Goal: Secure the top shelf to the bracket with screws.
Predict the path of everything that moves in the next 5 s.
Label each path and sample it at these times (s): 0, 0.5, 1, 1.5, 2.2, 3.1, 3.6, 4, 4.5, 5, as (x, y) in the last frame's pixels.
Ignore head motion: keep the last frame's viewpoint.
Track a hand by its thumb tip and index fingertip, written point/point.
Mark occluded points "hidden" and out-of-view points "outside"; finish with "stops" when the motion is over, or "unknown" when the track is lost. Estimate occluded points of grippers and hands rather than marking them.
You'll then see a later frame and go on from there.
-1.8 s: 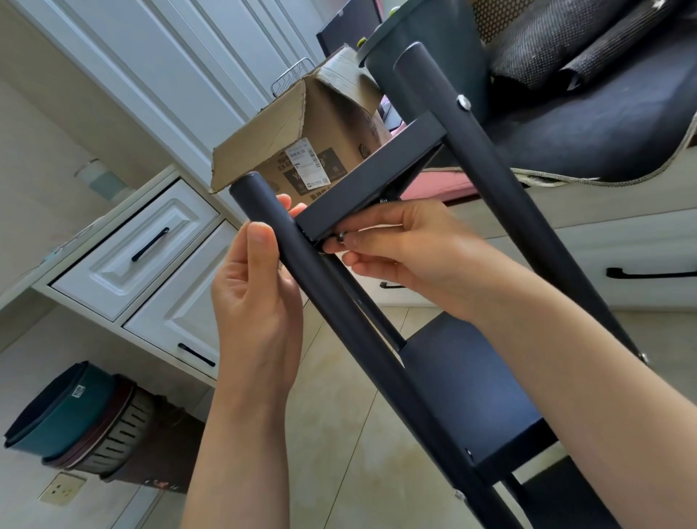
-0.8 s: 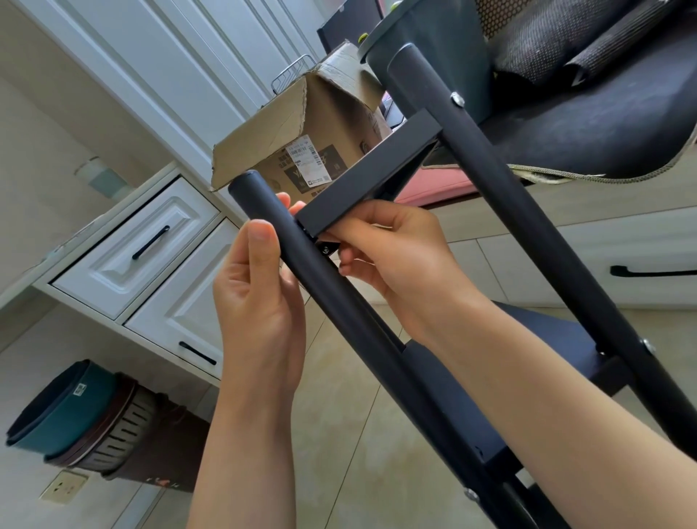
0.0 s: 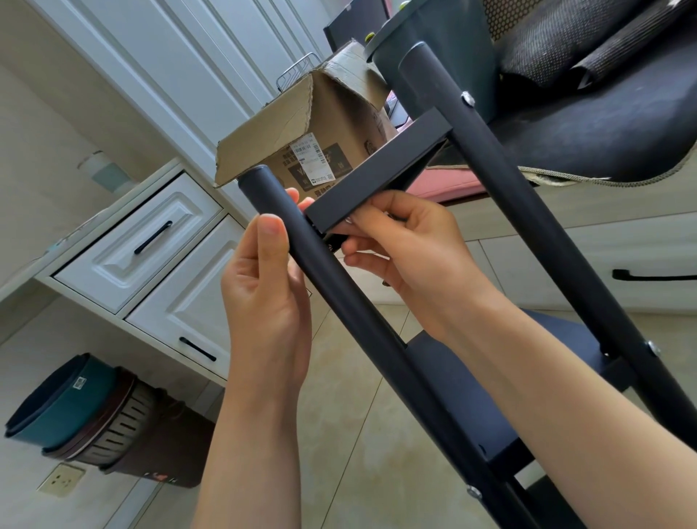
black metal shelf rack: (449, 383) (447, 385) (448, 388) (448, 375) (458, 369) (460, 380) (459, 379) (461, 377) (461, 374) (457, 392)
right hand: (347, 213)/(339, 213) (329, 226)/(328, 223) (336, 229)/(322, 226) (335, 228)/(320, 226) (328, 225)/(315, 228) (328, 240)/(316, 228) (332, 236)/(316, 228) (337, 235)/(318, 227) (334, 235)/(318, 225) (312, 236)/(295, 229)

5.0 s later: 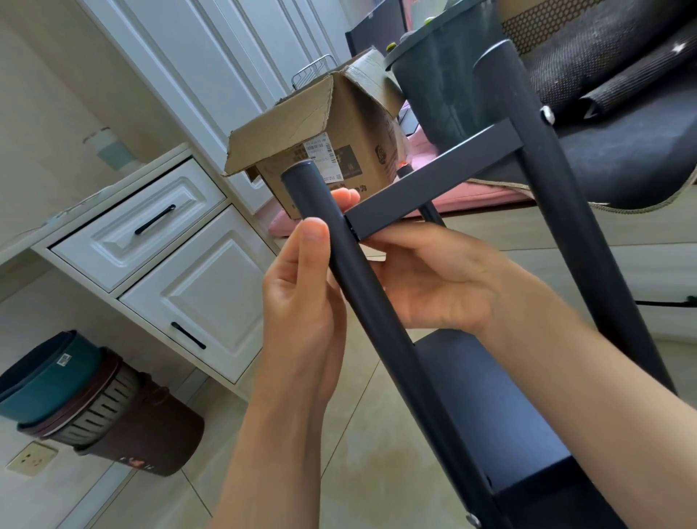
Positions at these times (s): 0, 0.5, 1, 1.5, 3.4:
left hand: (312, 220)/(367, 202) (330, 212)/(353, 210) (307, 218)/(387, 229) (329, 238)/(375, 218) (332, 256)/(332, 226)
right hand: (345, 227)/(330, 219) (367, 222)/(347, 217) (363, 225)/(354, 228) (369, 219)/(354, 212) (372, 231)/(345, 222)

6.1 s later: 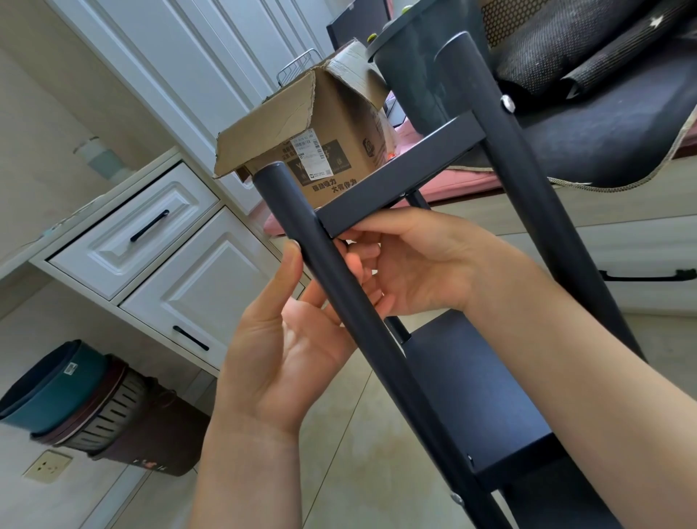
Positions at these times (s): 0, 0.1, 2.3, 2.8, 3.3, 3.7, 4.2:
black metal shelf rack: hidden hidden hidden (461, 362) (454, 367) (453, 371) (447, 378)

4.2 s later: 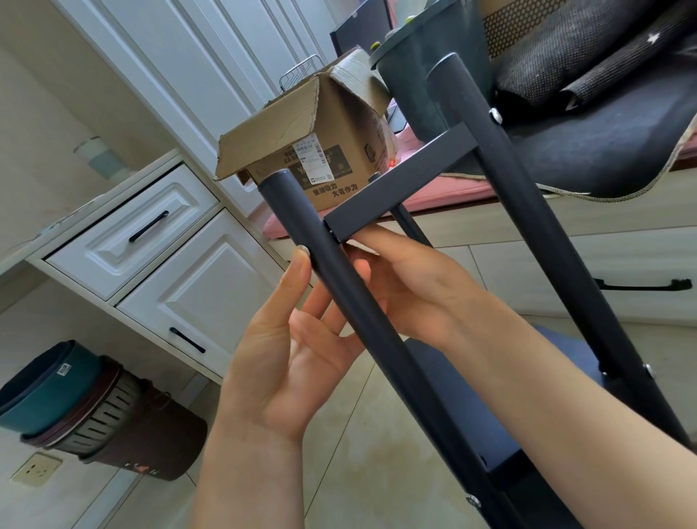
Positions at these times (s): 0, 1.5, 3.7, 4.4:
right hand: (331, 227)/(313, 236) (342, 231)/(326, 231) (348, 244)/(327, 236) (402, 276)/(378, 285)

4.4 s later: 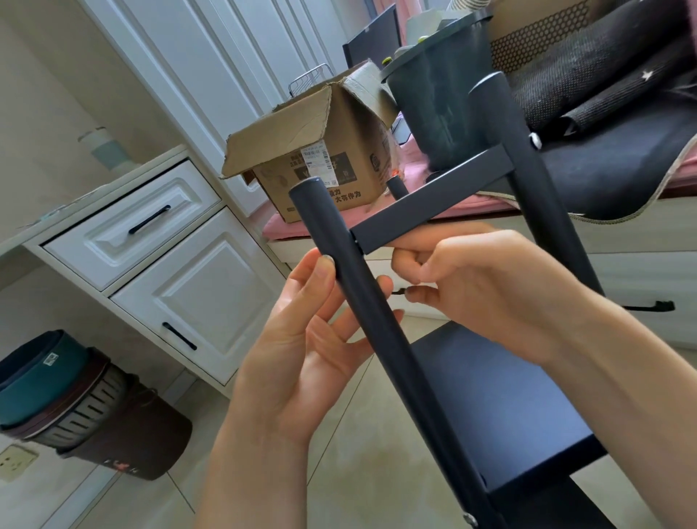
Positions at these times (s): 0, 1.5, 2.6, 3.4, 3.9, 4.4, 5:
black metal shelf rack: (470, 376) (469, 395) (464, 395) (469, 379) (474, 365) (469, 370) (471, 376)
left hand: (334, 268)/(342, 245) (343, 261)/(385, 249) (345, 252)/(392, 244) (332, 248)/(366, 230) (322, 252)/(348, 216) (320, 257)/(360, 223) (325, 257)/(362, 228)
right hand: (419, 277)/(398, 284) (410, 235)/(434, 266) (375, 203)/(398, 246) (432, 269)/(395, 261) (393, 245)/(396, 246) (365, 250)/(364, 246) (353, 243)/(340, 242)

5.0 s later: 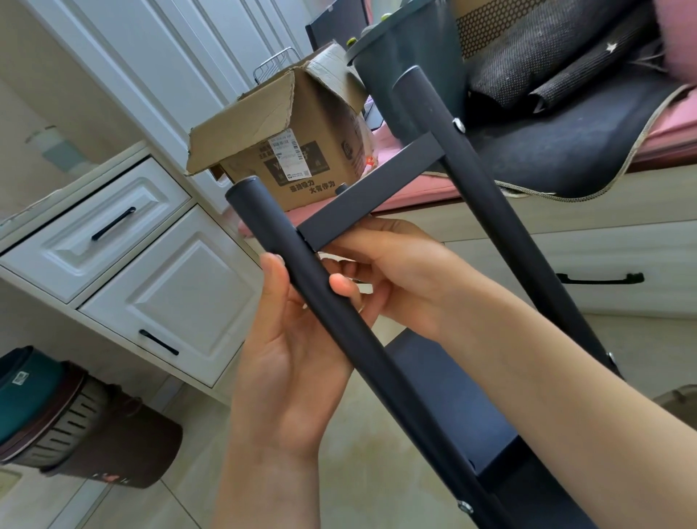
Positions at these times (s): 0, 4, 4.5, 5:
black metal shelf rack: (441, 373) (443, 389) stops
left hand: (276, 262)/(320, 226) (279, 248)/(322, 251) (293, 245)/(313, 232) (283, 252)/(318, 236)
right hand: (314, 242)/(301, 241) (332, 236)/(325, 233) (321, 235)/(317, 244) (333, 233)/(339, 240)

